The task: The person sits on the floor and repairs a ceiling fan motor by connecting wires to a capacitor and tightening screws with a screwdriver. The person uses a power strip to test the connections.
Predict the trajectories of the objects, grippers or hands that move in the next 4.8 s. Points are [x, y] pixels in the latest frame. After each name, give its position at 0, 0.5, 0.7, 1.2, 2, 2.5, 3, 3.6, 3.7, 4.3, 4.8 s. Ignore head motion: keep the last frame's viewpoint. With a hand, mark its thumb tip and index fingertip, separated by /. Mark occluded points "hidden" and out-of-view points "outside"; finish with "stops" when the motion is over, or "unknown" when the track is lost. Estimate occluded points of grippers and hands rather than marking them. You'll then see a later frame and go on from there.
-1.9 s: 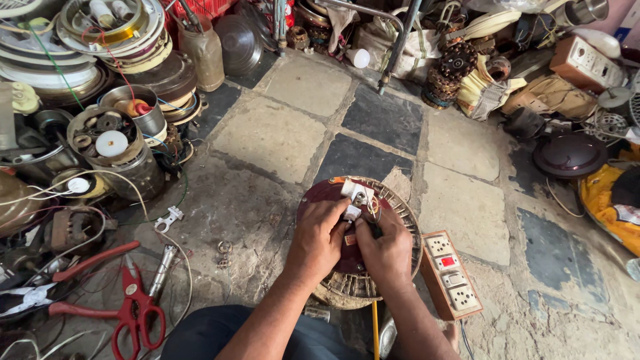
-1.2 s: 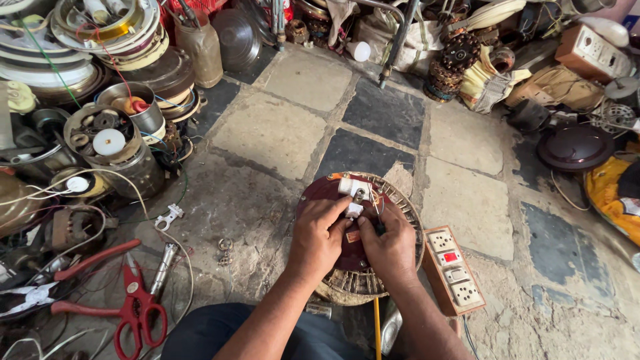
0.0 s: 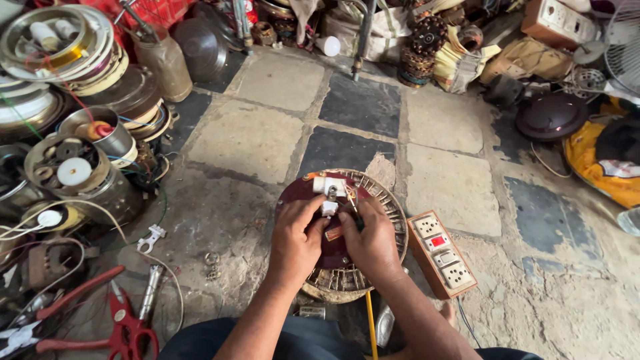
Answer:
maroon ceiling fan motor with white capacitor: [322, 217] [320, 216] [323, 215] [326, 213] [334, 222] [332, 221] [331, 220] stops
green-handled screwdriver: [356, 213] [349, 212] [354, 214] [354, 212] [385, 272] [363, 247] [360, 247] [360, 248] [360, 248] [357, 246] [353, 231]
right hand: [344, 217]/[349, 211] [340, 215]/[346, 210] [343, 216]/[350, 213] [343, 214]/[351, 213] [378, 281]/[382, 257] [360, 257]/[358, 234] [361, 254]/[355, 236] [360, 254]/[355, 236] [361, 253]/[355, 236] [357, 252]/[351, 235] [355, 237]/[345, 229]

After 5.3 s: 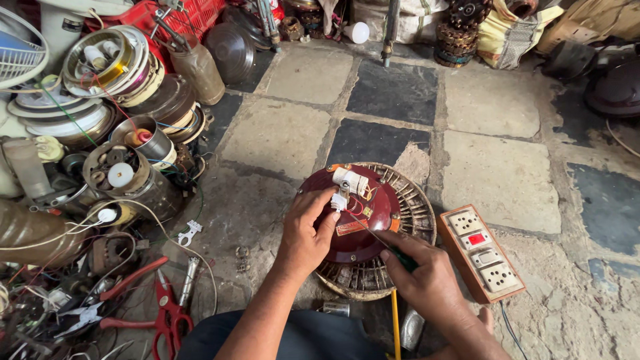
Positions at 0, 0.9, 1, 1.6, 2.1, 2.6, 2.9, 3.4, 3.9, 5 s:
green-handled screwdriver: [389, 248] [355, 205] [357, 204] [369, 208] [359, 210] [366, 209] [360, 209] [363, 209] stops
left hand: [336, 213]/[335, 189] [334, 214]/[333, 189] [334, 214]/[333, 189] [352, 225]/[346, 213] [343, 223]/[337, 225] [295, 206]/[289, 204] [338, 226]/[333, 221] [325, 211]/[322, 226] [340, 223]/[330, 212] [346, 227]/[327, 211]
right hand: [387, 258]/[383, 232] [349, 213]/[357, 208] [351, 213]/[358, 209] [359, 224]/[362, 220] [353, 227]/[355, 221] [358, 226]/[360, 222] [353, 226]/[356, 221] [354, 225]/[357, 221] [355, 223]/[357, 219] [355, 223]/[359, 217]

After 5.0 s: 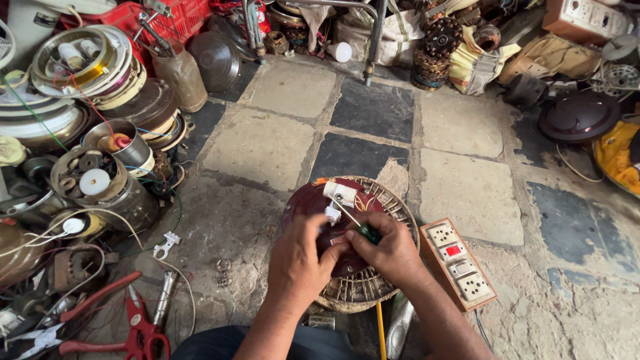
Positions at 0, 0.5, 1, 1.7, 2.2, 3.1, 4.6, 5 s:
green-handled screwdriver: [359, 224] [350, 220] [349, 220] [349, 221] [364, 235] [385, 260] [375, 257] [374, 256]
left hand: [341, 240]/[323, 224] [325, 228]/[317, 207] [325, 228]/[320, 208] [328, 228]/[321, 209] [330, 228]/[322, 207] [346, 230]/[328, 205] [334, 229]/[328, 206] [334, 229]/[328, 206]
right hand: [349, 236]/[351, 230] [345, 233]/[350, 231] [343, 230]/[351, 230] [341, 231]/[347, 226] [358, 241]/[363, 226] [385, 270]/[383, 248] [372, 267]/[372, 246] [372, 266]/[373, 246]

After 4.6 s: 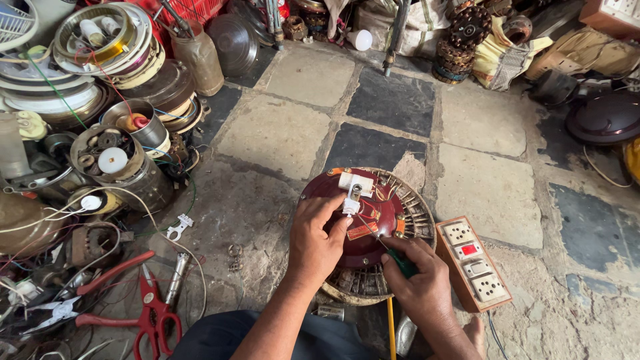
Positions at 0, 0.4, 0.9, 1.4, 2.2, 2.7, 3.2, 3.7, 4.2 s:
green-handled screwdriver: [389, 250] [389, 249] [397, 236] [375, 210] [369, 205] [411, 243] [405, 235] stops
left hand: [348, 219]/[343, 196] [349, 219]/[344, 195] [348, 219]/[343, 196] [346, 219]/[343, 195] [347, 219]/[344, 195] [360, 223]/[347, 193] stops
right hand: [386, 260]/[387, 239] [386, 259]/[388, 239] [388, 243]/[396, 230] [361, 219]/[367, 214] [359, 219]/[365, 217] [408, 251]/[403, 228] [414, 252]/[404, 228] [413, 248]/[402, 226] [409, 245]/[399, 224]

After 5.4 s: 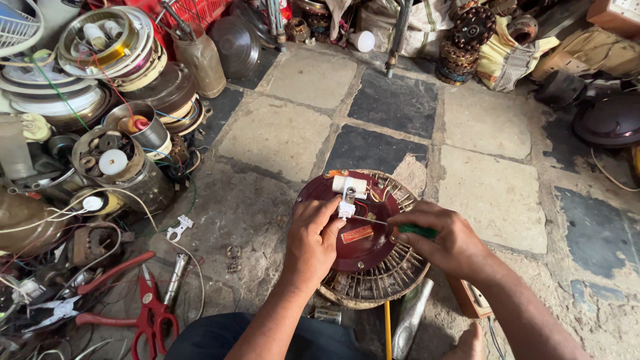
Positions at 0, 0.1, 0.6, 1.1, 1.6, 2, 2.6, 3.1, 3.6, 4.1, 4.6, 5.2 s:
green-handled screwdriver: [397, 226] [404, 227] [385, 210] [370, 208] [372, 210] [375, 213] [368, 211] [363, 216] [369, 213] [379, 210] [394, 212] [401, 216]
left hand: [342, 220]/[340, 197] [341, 221]/[339, 197] [337, 221]/[336, 197] [337, 222]/[335, 198] [337, 223]/[335, 199] [335, 223]/[332, 200] [336, 223]/[332, 198] [336, 219]/[333, 195] [335, 227]/[332, 199] [331, 230]/[329, 202] [324, 232]/[321, 203] [350, 193]/[360, 176]
right hand: [402, 240]/[391, 223] [412, 238]/[403, 222] [357, 229]/[368, 213] [355, 222]/[361, 211] [351, 223]/[358, 214] [352, 226]/[357, 218] [348, 225]/[354, 218] [344, 228]/[349, 217] [349, 227]/[354, 218] [361, 222]/[360, 216] [372, 220]/[374, 214] [380, 219]/[380, 210]

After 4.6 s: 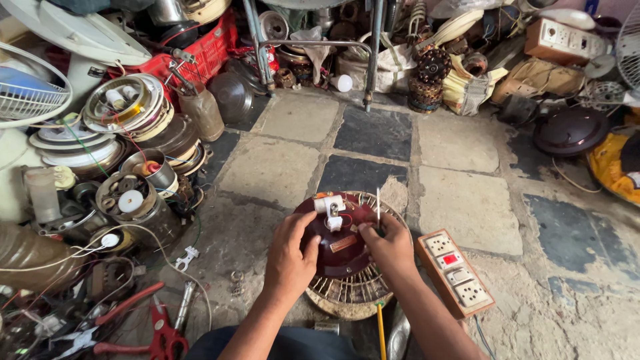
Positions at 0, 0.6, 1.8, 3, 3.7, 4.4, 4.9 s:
maroon ceiling fan motor with white capacitor: [337, 233] [337, 232] [333, 231] [329, 231] [327, 231] stops
green-handled screwdriver: [379, 218] [384, 219] [360, 232] [357, 229] [354, 228] stops
left hand: [319, 237]/[314, 211] [338, 201]/[344, 186] [342, 234]/[334, 239] [328, 230]/[316, 218] [321, 231]/[312, 220] stops
right hand: [361, 226]/[362, 222] [366, 223]/[366, 216] [353, 240]/[352, 228] [339, 235]/[341, 236] stops

